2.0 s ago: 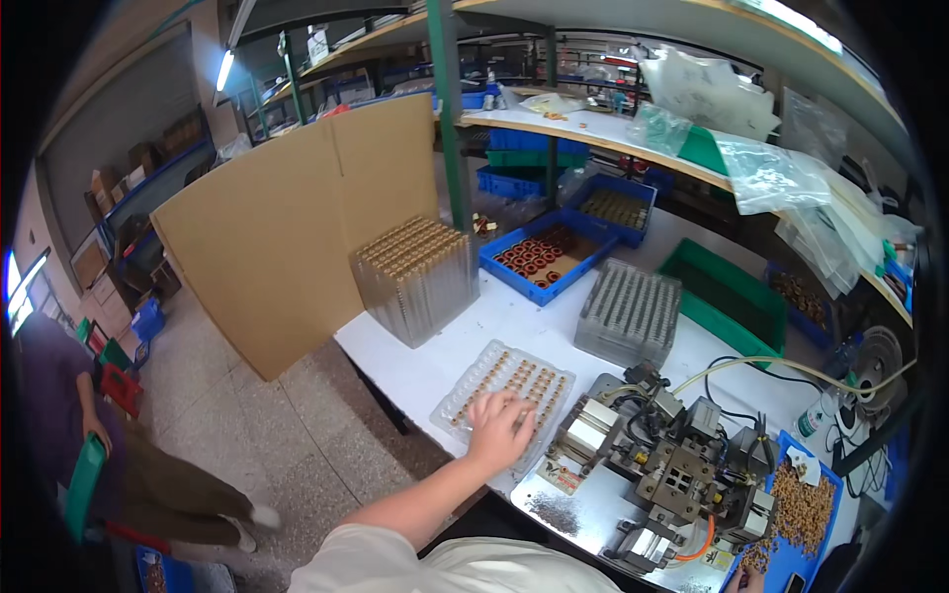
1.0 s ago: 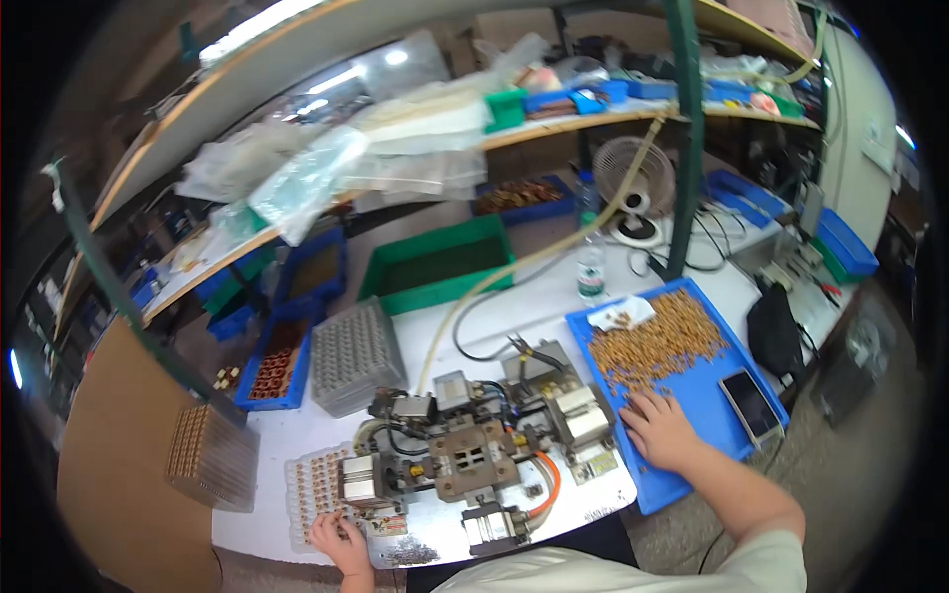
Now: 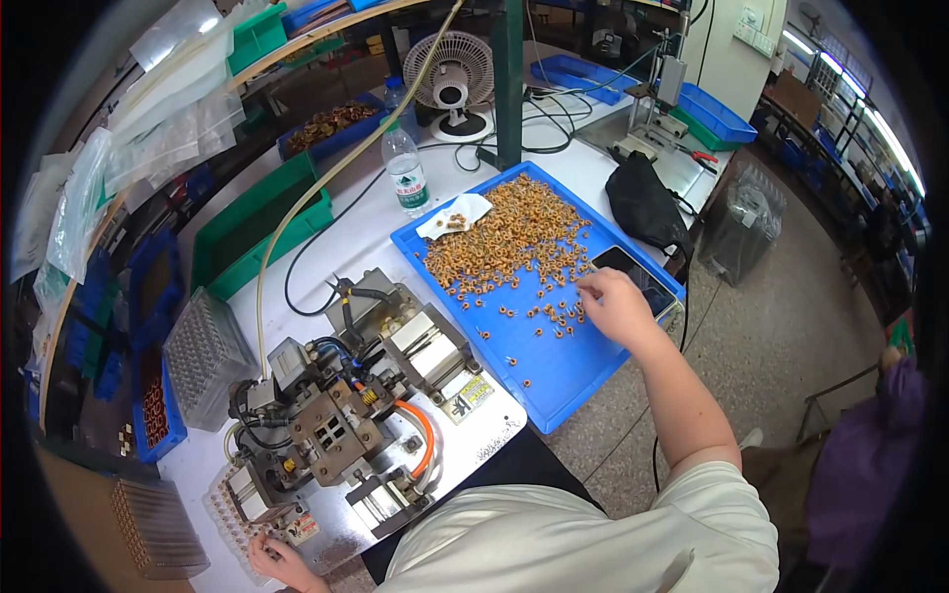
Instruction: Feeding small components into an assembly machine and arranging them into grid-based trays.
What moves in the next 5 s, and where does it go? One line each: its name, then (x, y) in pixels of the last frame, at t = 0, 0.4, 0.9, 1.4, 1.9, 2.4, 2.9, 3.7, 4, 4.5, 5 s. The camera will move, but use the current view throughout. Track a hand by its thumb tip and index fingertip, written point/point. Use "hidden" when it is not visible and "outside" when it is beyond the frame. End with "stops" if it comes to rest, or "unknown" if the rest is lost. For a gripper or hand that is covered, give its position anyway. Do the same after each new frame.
small copper ring component: hidden hidden hidden hidden hidden (551, 326) (430, 330) (347, 415) (342, 418) (342, 421) hidden
left hand: (267, 540)/(261, 534) (268, 543)/(262, 536) (265, 541)/(261, 534) (268, 541)/(265, 535) (272, 544)/(270, 537) (278, 545)/(277, 538) (282, 546)/(279, 540) (287, 546)/(281, 540) (286, 546)/(281, 540) (279, 547)/(270, 542) (334, 434)/(334, 425)
right hand: (586, 299)/(576, 292) (572, 325)/(562, 315) (542, 329)/(544, 318) (542, 352)/(539, 343) (566, 329)/(565, 315) (558, 332)/(560, 323) (442, 337)/(434, 323) (359, 413)/(352, 411) (356, 416)/(349, 413) (348, 419)/(344, 416) (437, 362)/(427, 356)

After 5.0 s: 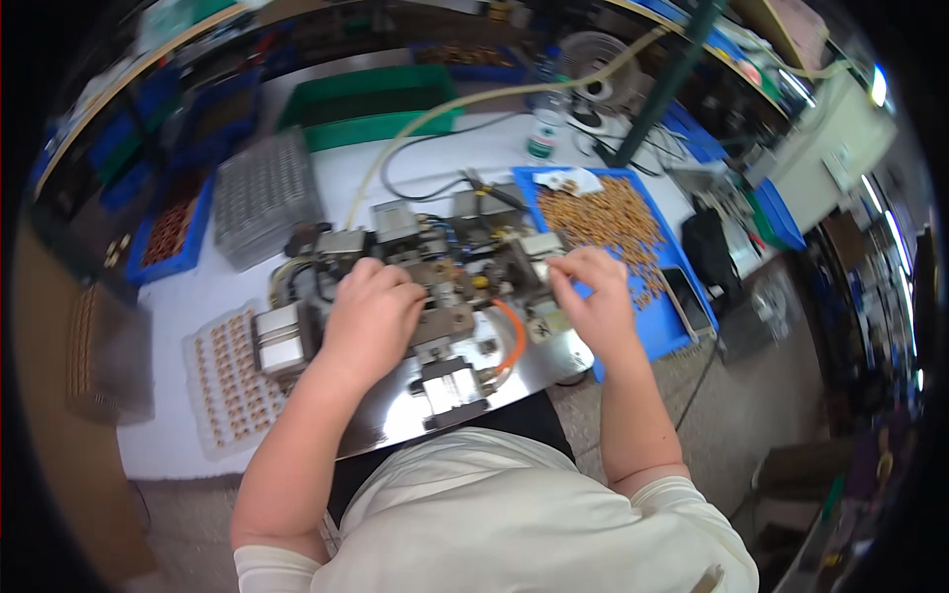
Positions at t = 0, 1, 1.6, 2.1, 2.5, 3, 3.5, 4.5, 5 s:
small copper ring component: hidden (652, 295) (432, 290) (420, 294) (424, 295) (424, 295) hidden hidden hidden
left hand: (417, 304)/(422, 295) (217, 431)/(218, 424) (228, 441)/(221, 432) (264, 419)/(256, 405) (260, 421)/(253, 407) (413, 304)/(416, 292) (385, 313)/(391, 304) (301, 273)/(299, 252) unknown
right hand: (552, 277)/(547, 268) (648, 299)/(649, 300) (447, 297)/(440, 284) (437, 300)/(430, 295) (436, 299)/(432, 296) (510, 272)/(503, 260) (596, 322)/(599, 324) (602, 313)/(603, 313) (600, 314)/(602, 313)

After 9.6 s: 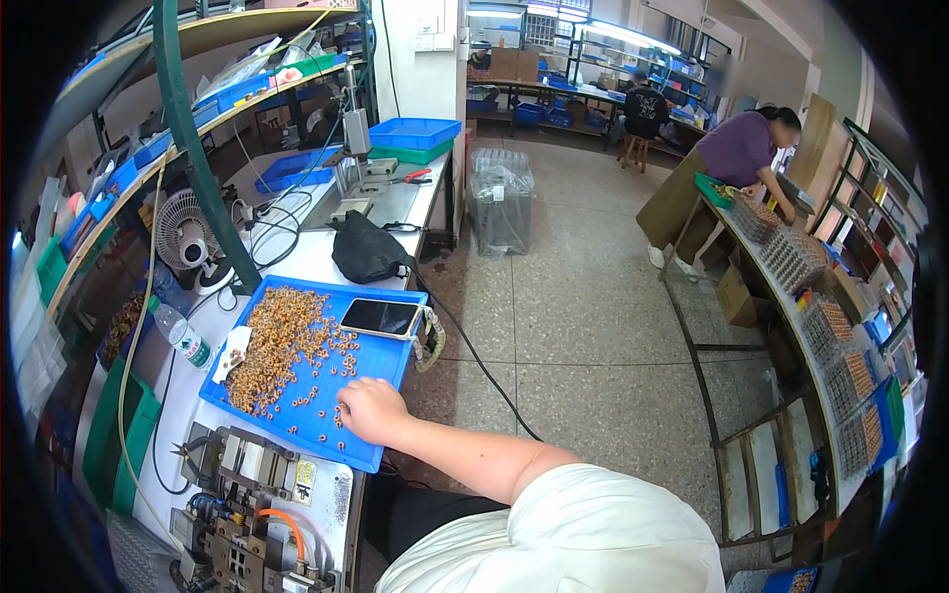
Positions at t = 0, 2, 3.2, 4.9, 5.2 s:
small copper ring component: hidden hidden (374, 359) (242, 549) (244, 548)

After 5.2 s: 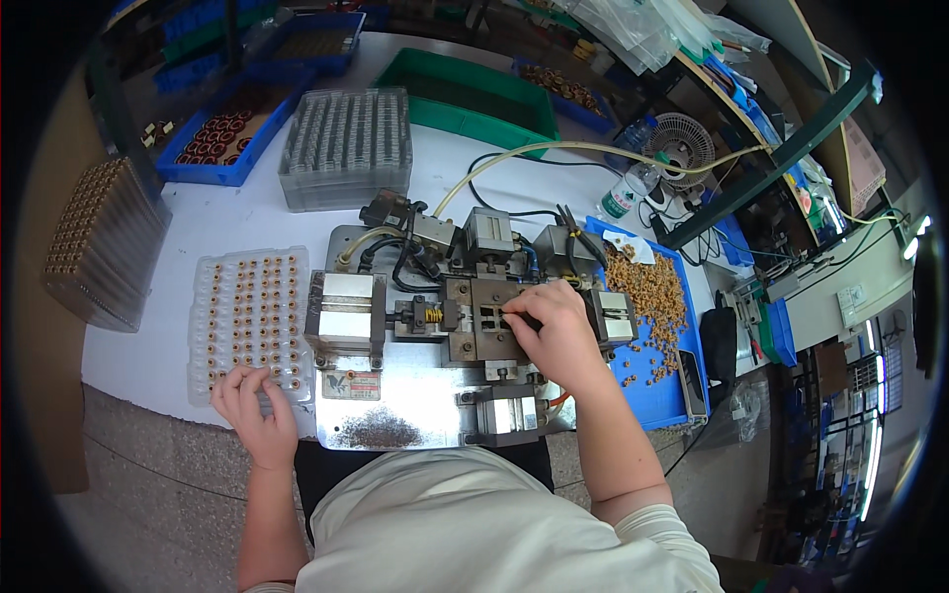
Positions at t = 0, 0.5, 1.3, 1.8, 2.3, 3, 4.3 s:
small copper ring component: hidden hidden hidden hidden hidden (660, 352) (499, 312)
left hand: (267, 386)/(267, 370) (268, 386)/(266, 371) (263, 387)/(265, 369) (495, 321)/(500, 313) (492, 318)/(499, 307) (211, 354)/(210, 344) (269, 380)/(266, 361)
right hand: (515, 318)/(511, 310) (515, 317)/(511, 310) (505, 317)/(501, 312) (565, 312)/(562, 300) (644, 387)/(640, 385) (655, 353)/(656, 354) (508, 318)/(508, 313)

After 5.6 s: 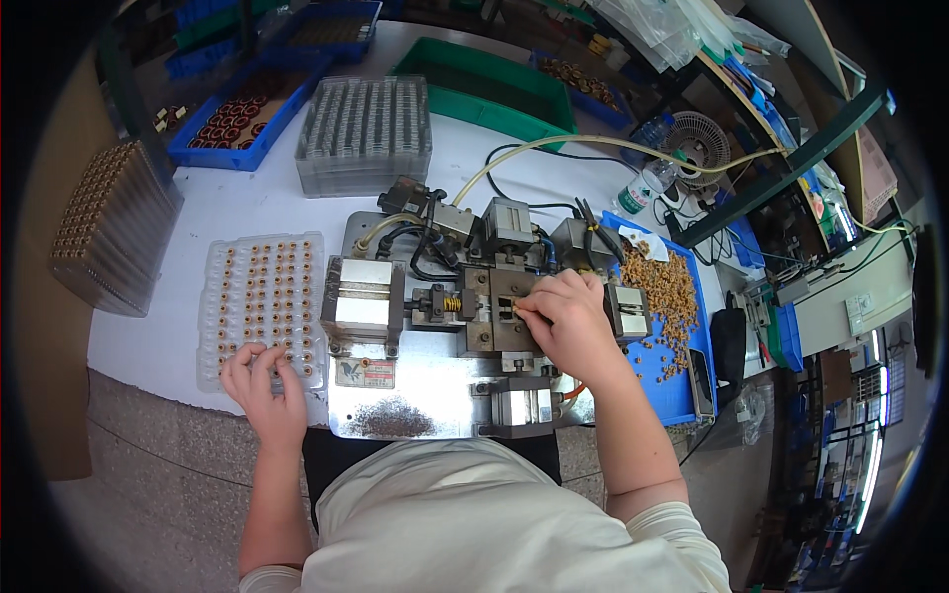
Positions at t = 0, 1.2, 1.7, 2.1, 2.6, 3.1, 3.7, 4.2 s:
small copper ring component: hidden hidden (668, 362) (611, 302) (521, 304) (517, 305) (514, 305) hidden
left hand: (281, 367)/(281, 350) (503, 307)/(511, 297) (239, 312)/(242, 303) (233, 333)/(232, 325) (251, 356)/(247, 339) (281, 366)/(280, 348) (442, 299)/(455, 284) (503, 313)/(511, 302)
right hand: (525, 310)/(525, 309) (642, 380)/(642, 373) (660, 371)/(665, 364) (615, 314)/(617, 302) (536, 310)/(534, 304) (525, 311)/(523, 305) (528, 311)/(524, 301) (643, 375)/(640, 372)

